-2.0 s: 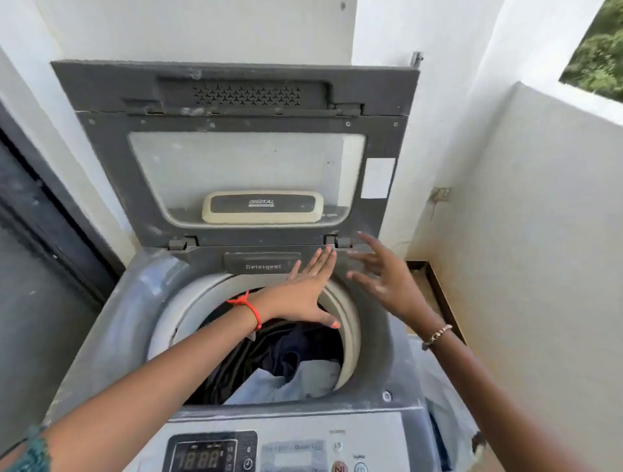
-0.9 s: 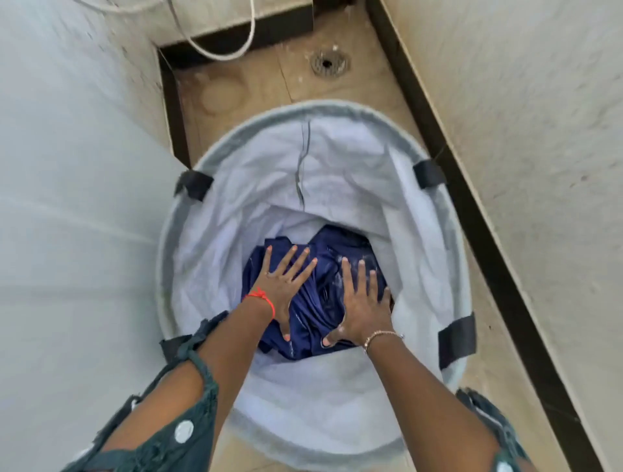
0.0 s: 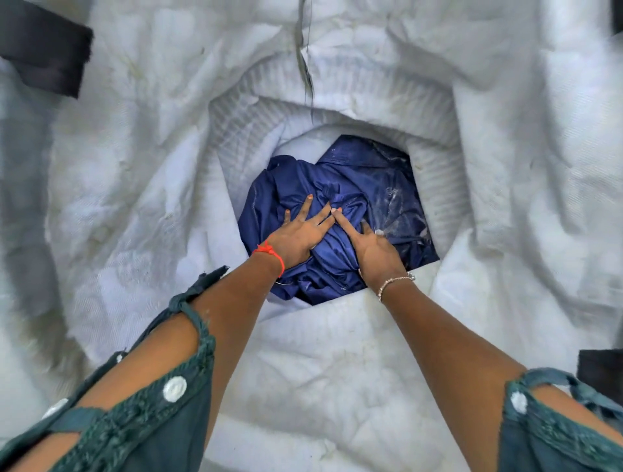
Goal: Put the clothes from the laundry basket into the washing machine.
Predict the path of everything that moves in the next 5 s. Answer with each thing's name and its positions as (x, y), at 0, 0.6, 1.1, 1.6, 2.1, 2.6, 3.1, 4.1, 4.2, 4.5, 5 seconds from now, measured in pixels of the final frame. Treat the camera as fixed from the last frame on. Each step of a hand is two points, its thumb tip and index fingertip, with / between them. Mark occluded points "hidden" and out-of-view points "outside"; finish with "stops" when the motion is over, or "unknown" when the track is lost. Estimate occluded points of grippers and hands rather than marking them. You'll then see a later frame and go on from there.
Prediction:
left hand: (300, 238)/(334, 207) (290, 235)/(306, 226) unknown
right hand: (373, 255)/(339, 204) (376, 239)/(347, 191) unknown

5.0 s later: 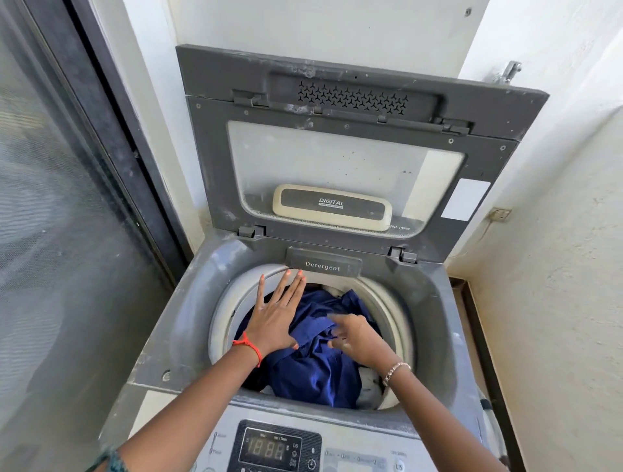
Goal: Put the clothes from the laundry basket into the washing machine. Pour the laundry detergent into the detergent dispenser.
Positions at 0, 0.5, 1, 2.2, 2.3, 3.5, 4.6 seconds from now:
left hand: (301, 339)/(302, 274) (315, 306)/(302, 296) (304, 249)/(296, 262) (297, 273)/(298, 279) (297, 273)/(298, 282) unknown
right hand: (332, 340)/(329, 317) (346, 320)/(346, 322) (339, 256)/(342, 262) (341, 285)/(345, 286) (339, 288)/(343, 291) unknown

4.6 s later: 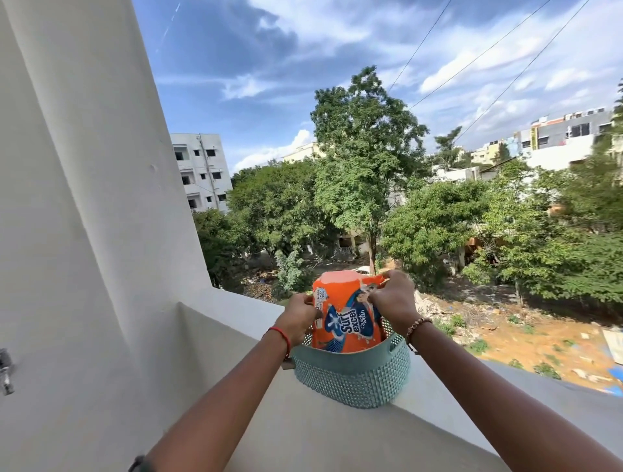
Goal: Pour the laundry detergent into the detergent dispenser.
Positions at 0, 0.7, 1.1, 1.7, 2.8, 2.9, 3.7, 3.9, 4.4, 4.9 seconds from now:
orange detergent packet: (347, 311) (257, 267) hidden hidden hidden hidden hidden hidden outside (322, 283)
left hand: (322, 314)/(325, 307) (227, 259)/(223, 256) outside unknown
right hand: (369, 296)/(372, 289) (290, 232)/(303, 220) unknown

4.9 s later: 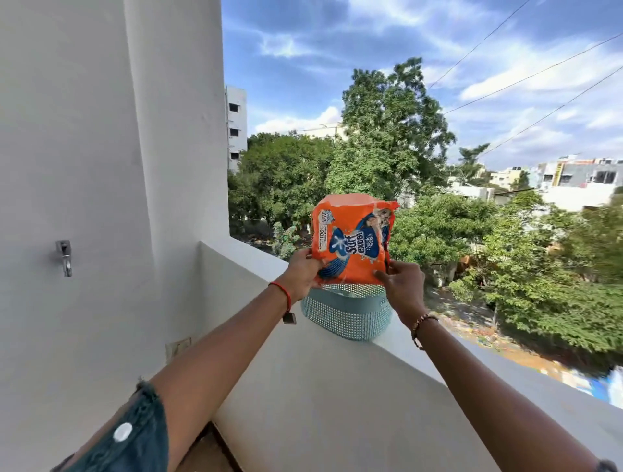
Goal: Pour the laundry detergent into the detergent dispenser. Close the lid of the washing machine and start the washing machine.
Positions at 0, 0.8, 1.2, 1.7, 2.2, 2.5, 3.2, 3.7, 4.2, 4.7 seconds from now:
orange detergent packet: (352, 240) (350, 270) (335, 277) hidden hidden hidden hidden hidden hidden hidden
left hand: (332, 260)/(333, 253) (323, 268)/(323, 265) (214, 294)/(220, 296) outside unknown
right hand: (374, 270)/(377, 264) (367, 274)/(376, 271) (251, 297)/(269, 279) outside outside outside outside outside outside outside

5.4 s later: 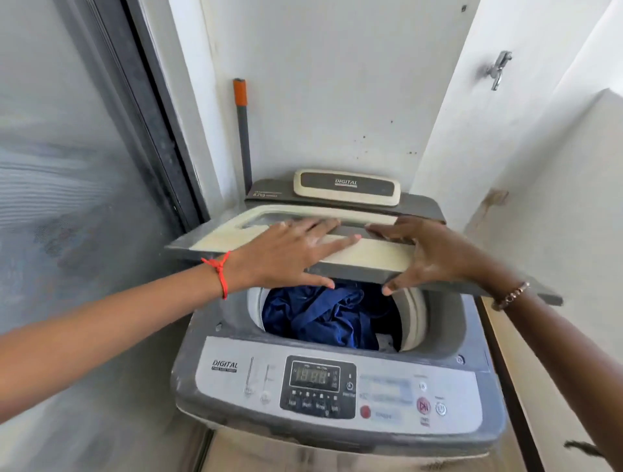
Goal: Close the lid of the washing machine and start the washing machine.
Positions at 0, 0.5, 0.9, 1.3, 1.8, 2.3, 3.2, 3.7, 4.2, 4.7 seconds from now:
washing machine lid: (350, 248) (342, 278) stops
left hand: (338, 280)/(358, 228) (328, 343)/(343, 299) (327, 345)/(344, 313) (332, 344)/(333, 295) (325, 347)/(336, 298) (323, 345)/(337, 301) (329, 351)/(339, 306) (327, 344)/(337, 305) stops
right hand: (383, 294)/(365, 227) (364, 349)/(349, 282) (353, 346)/(345, 294) (351, 337)/(345, 296) (357, 344)/(350, 299) (388, 360)/(401, 303) (433, 407)/(461, 336) (433, 411)/(461, 340) (435, 408)/(459, 343) (435, 409)/(456, 346)

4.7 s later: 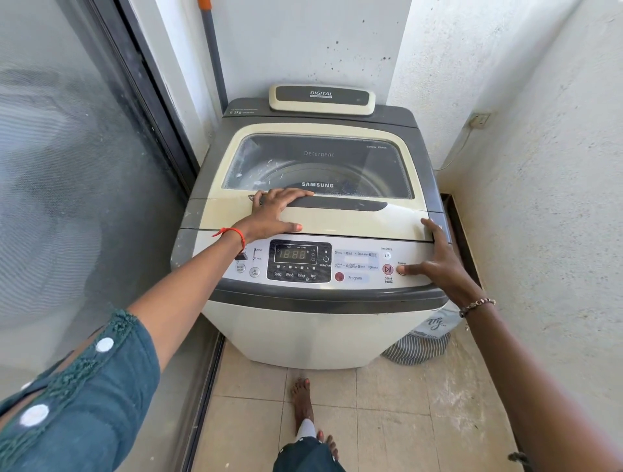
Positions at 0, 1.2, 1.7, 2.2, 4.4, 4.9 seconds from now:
left hand: (303, 226)/(311, 193) (309, 229)/(311, 193) (310, 230)/(311, 192) (300, 203)/(309, 189) unknown
right hand: (397, 270)/(418, 222) (386, 265)/(416, 219) (362, 271)/(398, 222) (286, 264)/(330, 214) unknown

